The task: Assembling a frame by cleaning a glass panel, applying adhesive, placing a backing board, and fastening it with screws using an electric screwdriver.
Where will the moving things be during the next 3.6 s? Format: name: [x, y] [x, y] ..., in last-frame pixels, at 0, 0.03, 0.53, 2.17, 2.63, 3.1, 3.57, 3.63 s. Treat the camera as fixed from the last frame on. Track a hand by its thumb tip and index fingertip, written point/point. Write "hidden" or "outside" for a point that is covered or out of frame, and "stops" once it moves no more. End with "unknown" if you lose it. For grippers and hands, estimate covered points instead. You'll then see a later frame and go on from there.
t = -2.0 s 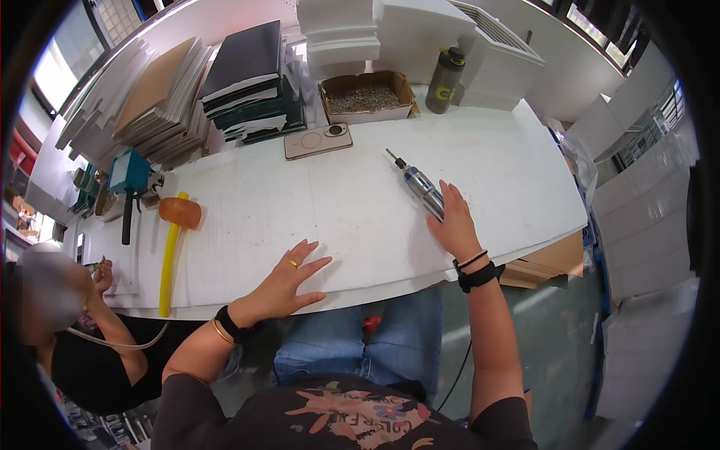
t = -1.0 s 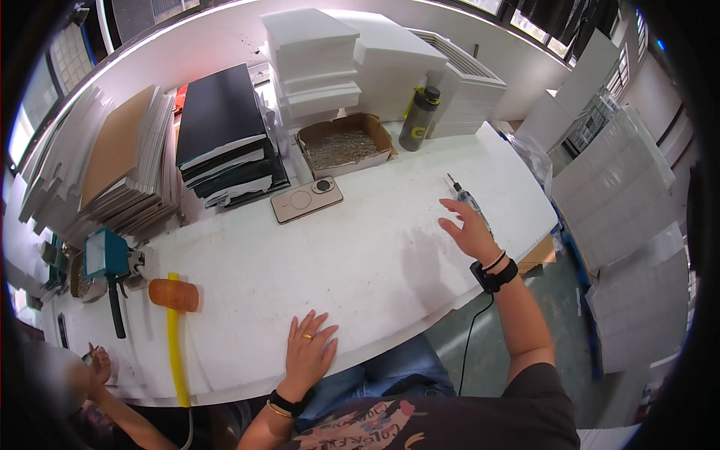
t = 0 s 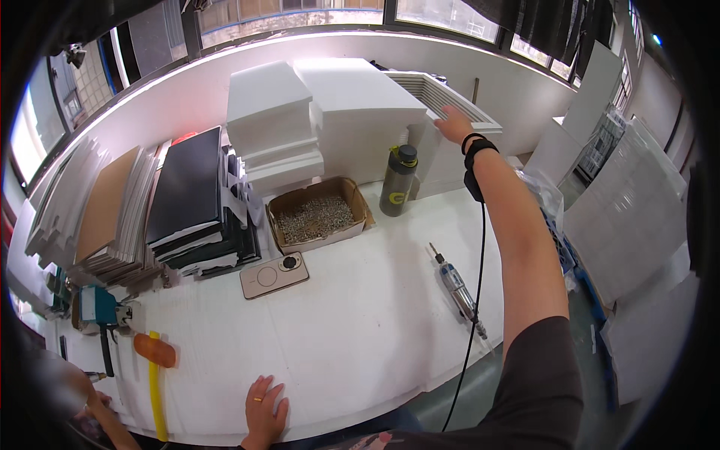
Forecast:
white picture frame: [441, 98] [441, 98] [443, 97] [321, 360] stops
left hand: [285, 402]/[280, 389] [285, 402]/[281, 389] [281, 399]/[280, 387] [329, 443]/[332, 425] outside [471, 419]/[468, 429] [462, 427]/[453, 419] [467, 423]/[459, 415]

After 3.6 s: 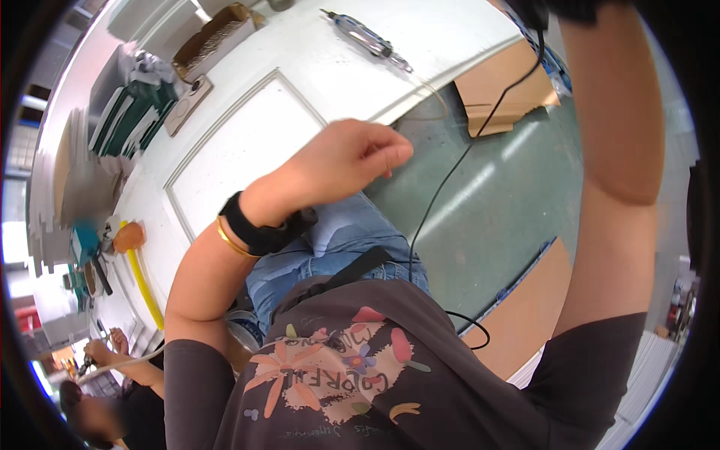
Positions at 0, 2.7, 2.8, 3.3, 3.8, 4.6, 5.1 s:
left hand: [400, 153]/[395, 153] [61, 279]/[71, 243] [173, 287]/[170, 246] [195, 208]/[170, 191] [203, 209]/[182, 189] [103, 124]/[106, 137] [99, 140]/[102, 147]

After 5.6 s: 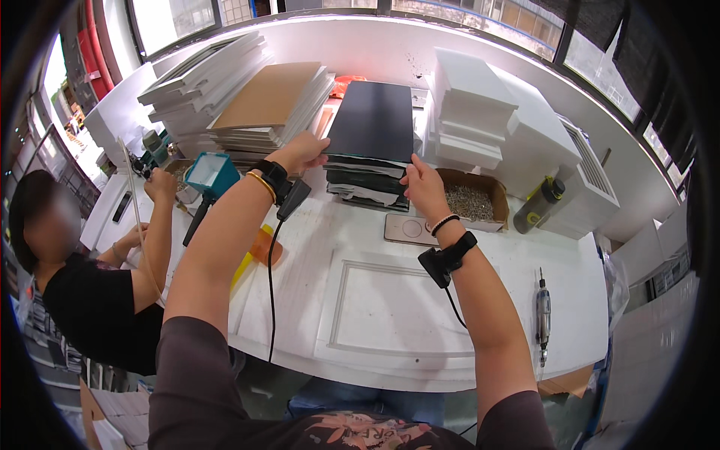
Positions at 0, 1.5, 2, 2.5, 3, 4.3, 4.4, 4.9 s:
glossy black panel: [372, 120] [376, 117] [357, 144] [404, 303] [419, 322] [420, 311] [415, 307] [415, 307]
left hand: [328, 137]/[325, 148] [341, 112]/[330, 131] [299, 161]/[289, 182] [329, 280]/[318, 285] [379, 282]/[363, 282] [344, 324]/[333, 293] [347, 323]/[332, 294] [347, 307]/[337, 279]
right hand: [408, 166]/[413, 157] [415, 143]/[410, 149] [395, 214]/[390, 226] [344, 388]/[336, 398] [360, 371]/[346, 382] [357, 343]/[338, 351] [362, 343]/[344, 355] [461, 337]/[473, 316]

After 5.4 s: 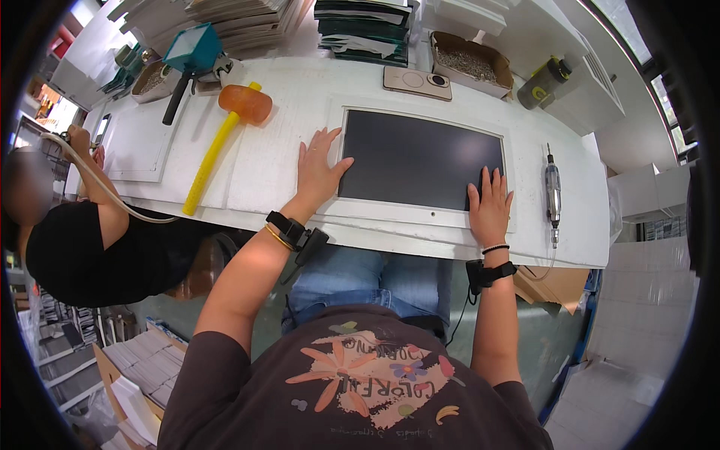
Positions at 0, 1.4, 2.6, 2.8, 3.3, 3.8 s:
teal glue roller with black handle: [193, 56] [193, 56] [193, 56] [193, 56] [199, 56] [170, 43]
left hand: [348, 158]/[337, 129] [363, 158]/[352, 139] [222, 142]/[220, 139] [234, 111]/[223, 110] [238, 102]/[223, 95] [224, 90]/[211, 83]
right hand: [472, 187]/[488, 170] [458, 202]/[474, 167] [197, 93]/[203, 93] [200, 73]/[205, 74] [186, 92]/[190, 89] [160, 82]/[166, 80]

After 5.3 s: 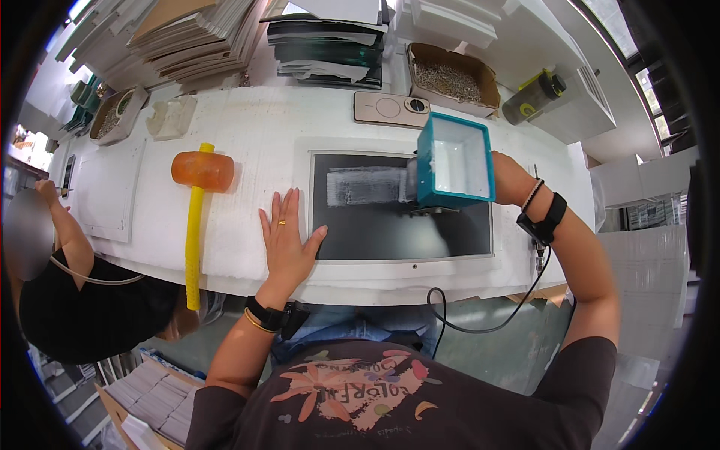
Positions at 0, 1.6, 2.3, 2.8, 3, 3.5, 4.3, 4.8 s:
teal glue roller with black handle: [453, 163] [505, 207] [465, 149] [220, 161] [159, 165] [121, 102] [134, 103] [139, 100]
left hand: [324, 229]/[296, 193] [298, 219]/[290, 188] [382, 265]/[389, 245] [239, 253]/[262, 229] [179, 231]/[204, 241] [123, 141]/[137, 149] [128, 137]/[138, 147] [135, 121]/[131, 125]
right hand: [469, 186]/[469, 175] [516, 227]/[510, 209] [445, 213]/[450, 218] [230, 232]/[251, 216] [246, 284]/[247, 239] [452, 363]/[445, 352] [433, 325]/[432, 318] [407, 330]/[404, 322]

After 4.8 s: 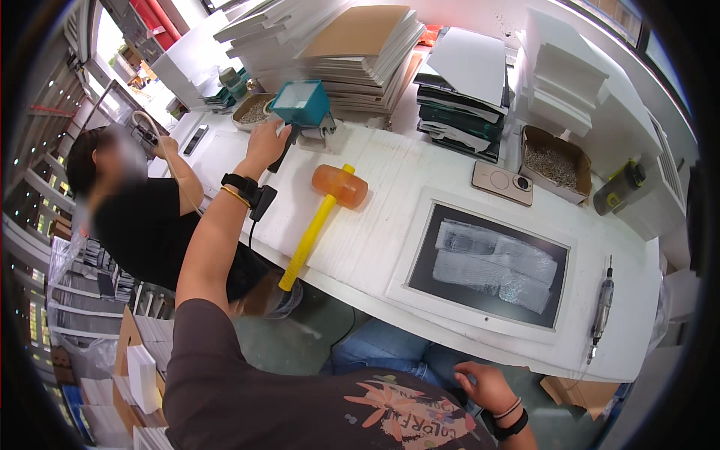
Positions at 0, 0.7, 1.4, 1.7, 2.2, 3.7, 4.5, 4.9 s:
white and brown backing board: [357, 32] [369, 27] outside [344, 2] [501, 228] [493, 261] [489, 260] [493, 269]
left hand: [292, 124]/[285, 125] [376, 62]/[371, 62] outside outside/[282, 6] [374, 136]/[394, 145] [426, 256]/[407, 235] [422, 265]/[422, 208] [413, 265]/[422, 213]
right hand: [458, 378]/[458, 371] [446, 372]/[447, 366] [442, 369]/[441, 363] [457, 375]/[453, 368] [608, 285]/[586, 271] [569, 298]/[568, 293] [522, 299]/[540, 278] [508, 301]/[526, 280]

